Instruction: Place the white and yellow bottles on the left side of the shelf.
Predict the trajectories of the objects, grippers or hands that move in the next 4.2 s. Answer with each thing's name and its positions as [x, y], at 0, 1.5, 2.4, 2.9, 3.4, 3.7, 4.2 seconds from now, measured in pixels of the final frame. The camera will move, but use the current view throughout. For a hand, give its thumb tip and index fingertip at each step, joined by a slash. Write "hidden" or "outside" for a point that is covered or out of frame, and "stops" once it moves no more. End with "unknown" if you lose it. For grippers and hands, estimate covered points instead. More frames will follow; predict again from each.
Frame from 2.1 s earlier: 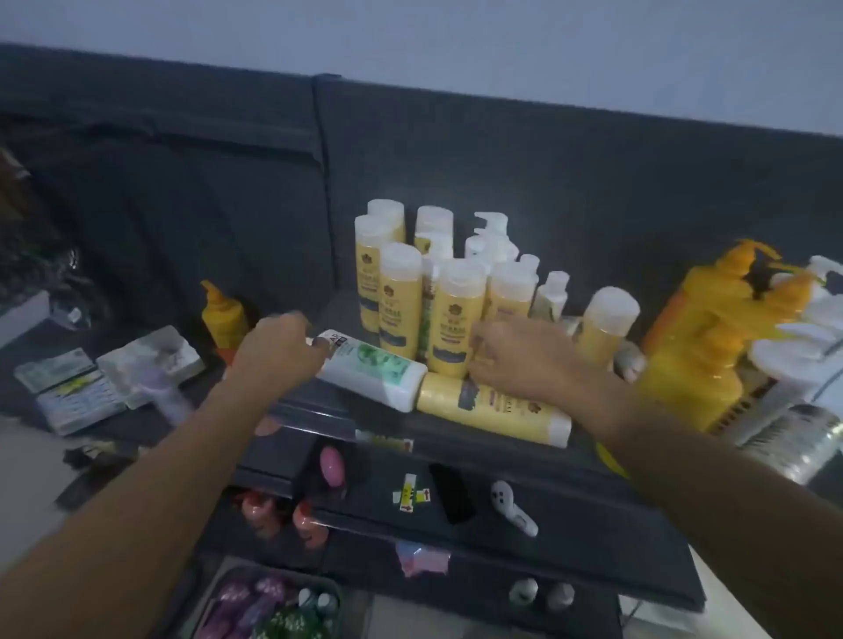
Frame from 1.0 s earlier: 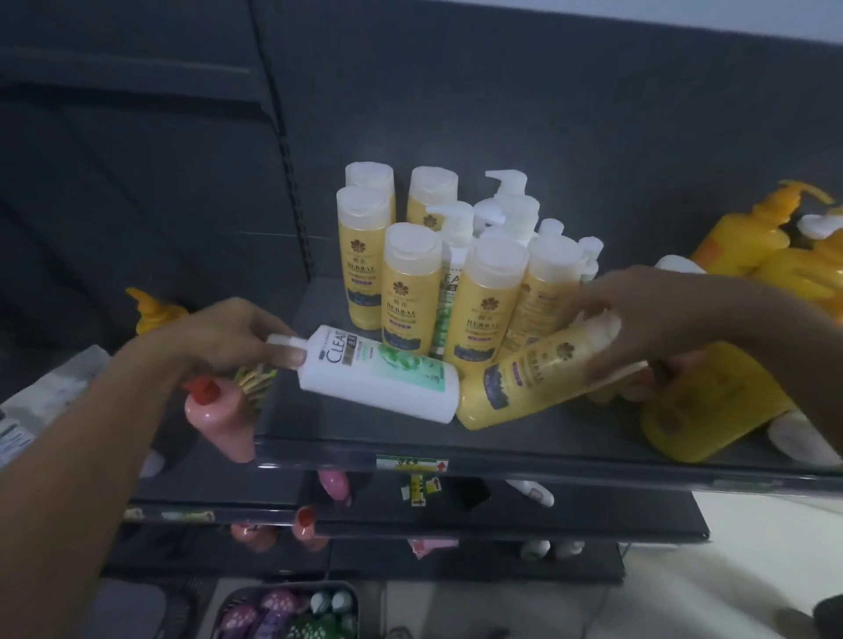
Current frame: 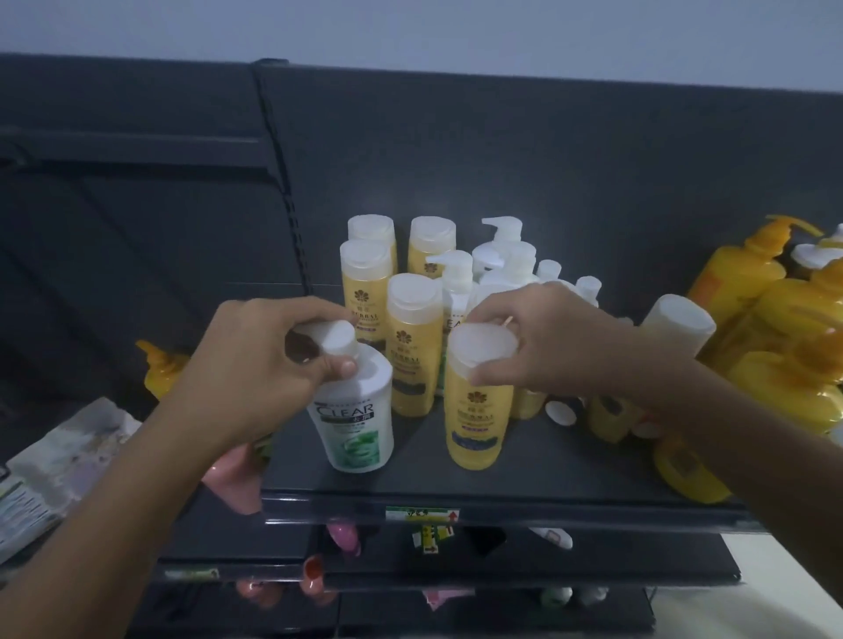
white Clear pump bottle: [352, 406] [548, 427] stops
yellow Herbal bottle with white cap: [478, 395] [383, 389] stops
yellow Herbal bottle with white cap: [415, 344] [415, 344] [355, 333] [373, 310] stops
yellow Herbal bottle with white cap: hidden [507, 300] [447, 359] stops
yellow Herbal bottle with white cap: [529, 399] [529, 399] [529, 399] [541, 332] [508, 336] [482, 324] hidden
white Clear pump bottle: [454, 296] [454, 296] [454, 296] [454, 296] [430, 287] [424, 244] hidden
left hand: [352, 368]/[356, 328] [586, 365]/[559, 330] [401, 295]/[372, 283] [490, 260]/[474, 235] [445, 252]/[442, 229] [439, 163]/[436, 143] unknown
right hand: [469, 374]/[466, 333] [515, 307]/[501, 275] [440, 327]/[447, 300] [544, 308]/[552, 272] [501, 302]/[507, 282] [470, 290]/[495, 287] unknown

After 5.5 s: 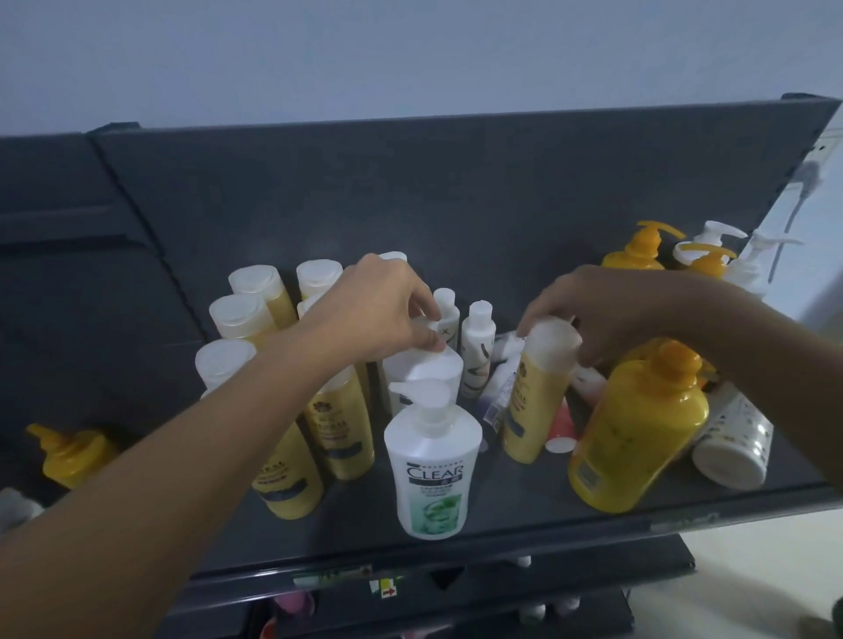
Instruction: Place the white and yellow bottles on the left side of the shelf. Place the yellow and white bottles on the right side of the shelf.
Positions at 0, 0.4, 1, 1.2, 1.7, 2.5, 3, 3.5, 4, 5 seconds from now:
yellow Herbal bottle with white cap: [279, 468] [279, 468] [269, 450] [252, 457] [220, 473] [234, 488] stops
yellow Herbal bottle with white cap: [540, 390] [531, 389] [417, 277] [328, 285] [299, 451] [316, 451] stops
large yellow pump bottle: [641, 428] [641, 428] [641, 428] [641, 428] [641, 428] [641, 428] [641, 428] [673, 433] [680, 426] [679, 406]
left hand: [448, 340]/[436, 317] [379, 341]/[379, 305] [256, 435]/[251, 387] [221, 445]/[227, 385] [177, 469]/[206, 401] [282, 413]/[280, 359] [588, 362]/[559, 337] [652, 391]/[631, 356] [779, 404]/[679, 310] [748, 365]/[704, 319]
right hand: [577, 368]/[520, 338] [547, 370]/[527, 335] [384, 185]/[389, 144] [264, 195]/[282, 143] [250, 428]/[265, 370] [310, 410]/[329, 351] [682, 381]/[652, 325] [699, 382]/[690, 322] [774, 319]/[781, 316] [797, 341]/[788, 320]

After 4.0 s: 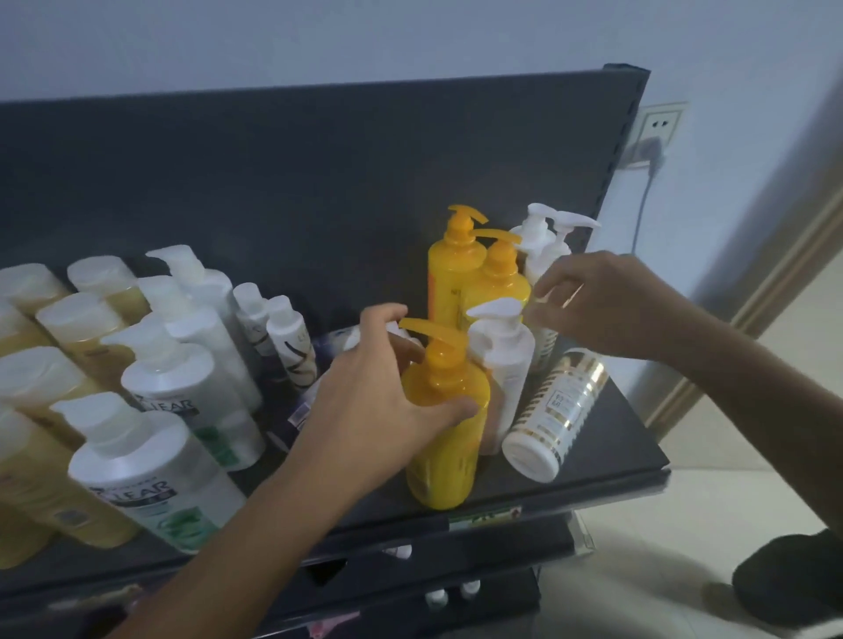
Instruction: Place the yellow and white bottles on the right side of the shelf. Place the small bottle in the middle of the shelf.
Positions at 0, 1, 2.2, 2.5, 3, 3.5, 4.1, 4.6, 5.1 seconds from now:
large yellow pump bottle: [447, 424] [450, 404] [454, 408] [454, 408] [454, 408] [461, 407] [531, 385] stops
white pump bottle with gold stripes: [556, 415] [556, 415] [642, 380] [629, 375] [617, 373] stops
white pump bottle with gold stripes: [501, 375] [501, 375] [556, 354] [580, 338] [590, 299] stops
small white and blue Dove bottle: [303, 408] [303, 408] [303, 408] [303, 408] [303, 408] [303, 408] [351, 371] hidden hidden
left hand: [481, 405]/[411, 305] [482, 361]/[447, 312] [578, 278]/[565, 284] [598, 278]/[578, 276] [502, 240]/[498, 228] [342, 357]/[340, 355] [349, 361]/[329, 370] [352, 363]/[348, 354] [341, 388]/[342, 373]
right hand: [528, 310]/[539, 306] [585, 330]/[590, 307] [615, 377]/[661, 306] [604, 376]/[657, 310] [540, 323]/[582, 247] [439, 351]/[464, 319] [511, 341]/[531, 299] [380, 334]/[383, 322] [369, 359]/[380, 338]

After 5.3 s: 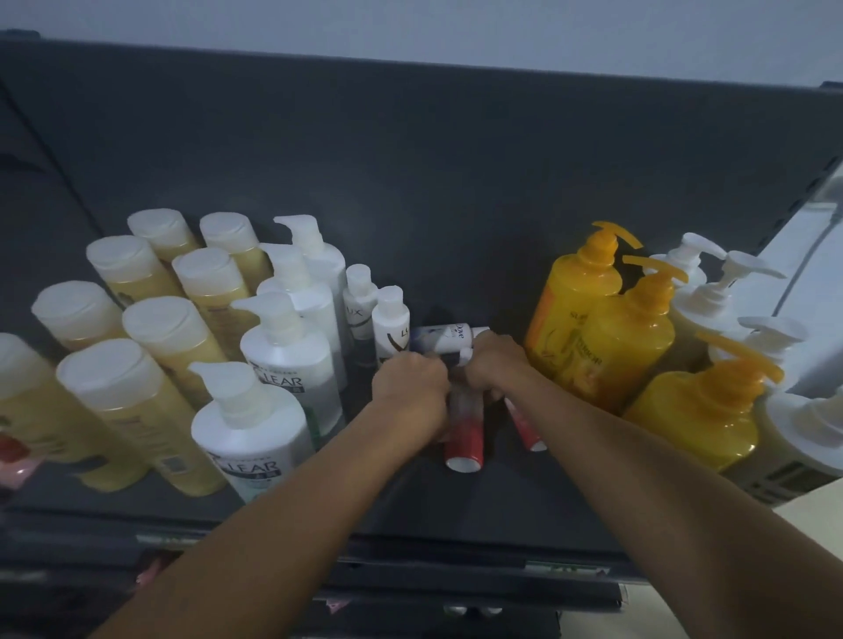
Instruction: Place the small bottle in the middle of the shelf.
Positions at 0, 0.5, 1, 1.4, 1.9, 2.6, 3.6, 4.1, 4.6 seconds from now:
small white and blue Dove bottle: hidden [419, 431] [434, 428] [438, 429] [461, 435] [471, 446] stops
small white and pink Dove bottle: [465, 422] [498, 417] [516, 438] [525, 438] [541, 444] [540, 461] stops
small white and pink Dove bottle: [524, 422] [524, 422] [524, 422] [524, 422] [524, 422] [524, 422] [524, 422] [524, 422] [524, 387]
small white and blue Dove bottle: [441, 339] [441, 339] [441, 339] [441, 339] [441, 339] [441, 339] [441, 339] [441, 339] [462, 339]
small white Lux bottle: [391, 323] [391, 323] [391, 323] [391, 323] [391, 323] [398, 374] [402, 418] [394, 446] [395, 442]
left hand: [435, 411]/[424, 368] [432, 422]/[427, 380] [430, 424]/[466, 396] [469, 398]/[448, 374] [476, 410]/[489, 378] [475, 373]/[465, 345] [410, 375]/[424, 365] [421, 418]/[416, 385] [478, 327]/[467, 314]
right hand: [455, 374]/[471, 359] [489, 402]/[495, 359] [529, 438]/[500, 395] [523, 405]/[530, 380] [556, 414]/[536, 388] [558, 443]/[529, 408] [541, 344]/[535, 334] [519, 332]/[514, 327] [501, 351]/[499, 339]

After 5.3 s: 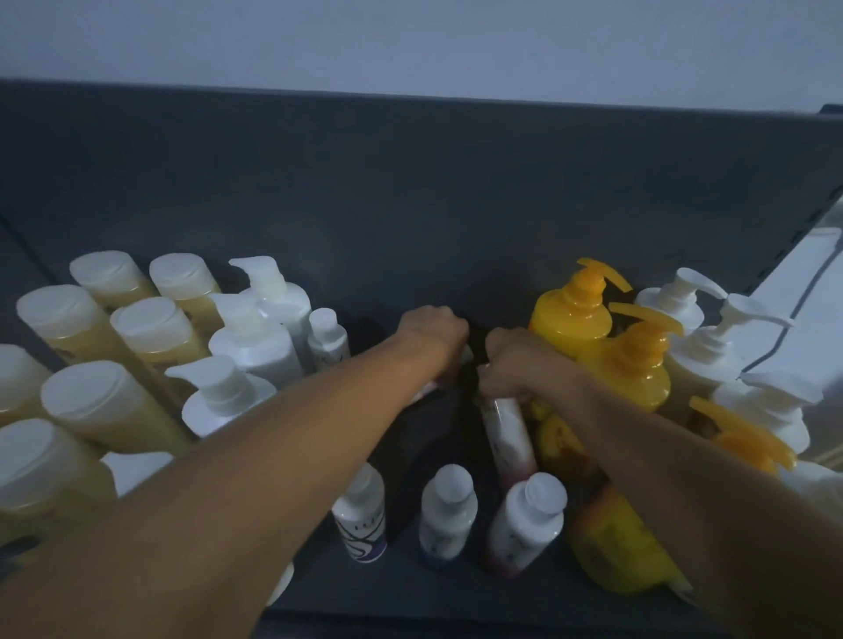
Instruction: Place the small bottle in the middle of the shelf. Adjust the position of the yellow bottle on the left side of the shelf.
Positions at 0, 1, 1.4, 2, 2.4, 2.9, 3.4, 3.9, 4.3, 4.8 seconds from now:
yellow Herbal bottle with white cap: [46, 481] [46, 481] [46, 481] [46, 481] [46, 481] [46, 481] [46, 481] [27, 533] [36, 540] [63, 549]
small white and pink Dove bottle: [507, 432] [514, 438] [520, 445] [514, 427] stops
small white and blue Dove bottle: [441, 375] [443, 436] [442, 423] stops
small white Lux bottle: [328, 339] [328, 339] [329, 377] [369, 417] [381, 446] [351, 438] stops
left hand: [457, 381]/[452, 345] [471, 461]/[434, 414] [333, 330]/[332, 308] [379, 377]/[370, 352] [397, 421]/[388, 395] [361, 397]/[353, 359] outside outside outside outside
right hand: [478, 396]/[491, 376] [518, 447]/[500, 399] [500, 420]/[491, 372] [494, 391]/[490, 364] [501, 393]/[500, 366] [414, 376]/[417, 347] outside outside outside outside/[19, 440]

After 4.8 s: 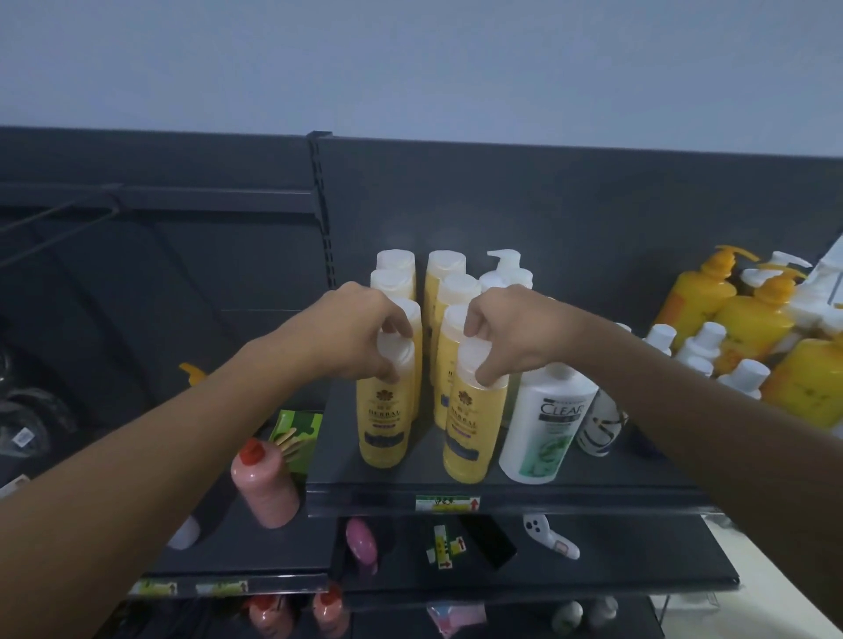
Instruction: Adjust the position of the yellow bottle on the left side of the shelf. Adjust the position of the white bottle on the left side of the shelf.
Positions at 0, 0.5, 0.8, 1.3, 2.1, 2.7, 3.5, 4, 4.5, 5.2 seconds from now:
yellow Herbal bottle with white cap: [410, 353] [410, 353] [410, 353] [410, 353] [395, 331] [404, 353] stops
yellow Herbal bottle with white cap: [449, 362] [449, 362] [449, 362] [449, 362] [457, 334] stops
white Clear pump bottle: [518, 382] [518, 382] [518, 382] [518, 382] [518, 382] [518, 382] [518, 382] [525, 356] [528, 339] [547, 328]
left hand: [402, 375]/[414, 329] [409, 379]/[419, 333] [410, 379]/[419, 335] [422, 302]/[417, 280] [405, 326]/[413, 298] [407, 292]/[408, 266] [408, 296]/[410, 271] [542, 301]/[542, 282] [551, 313]/[554, 296] [529, 293]/[523, 272]
right hand: [479, 377]/[472, 334] [478, 382]/[448, 340] [475, 378]/[446, 335] [464, 307]/[454, 287] [460, 329]/[447, 300] [457, 299]/[445, 274] [456, 294]/[442, 261] [554, 345]/[547, 326] [554, 361]/[572, 351] [557, 354]/[583, 346]

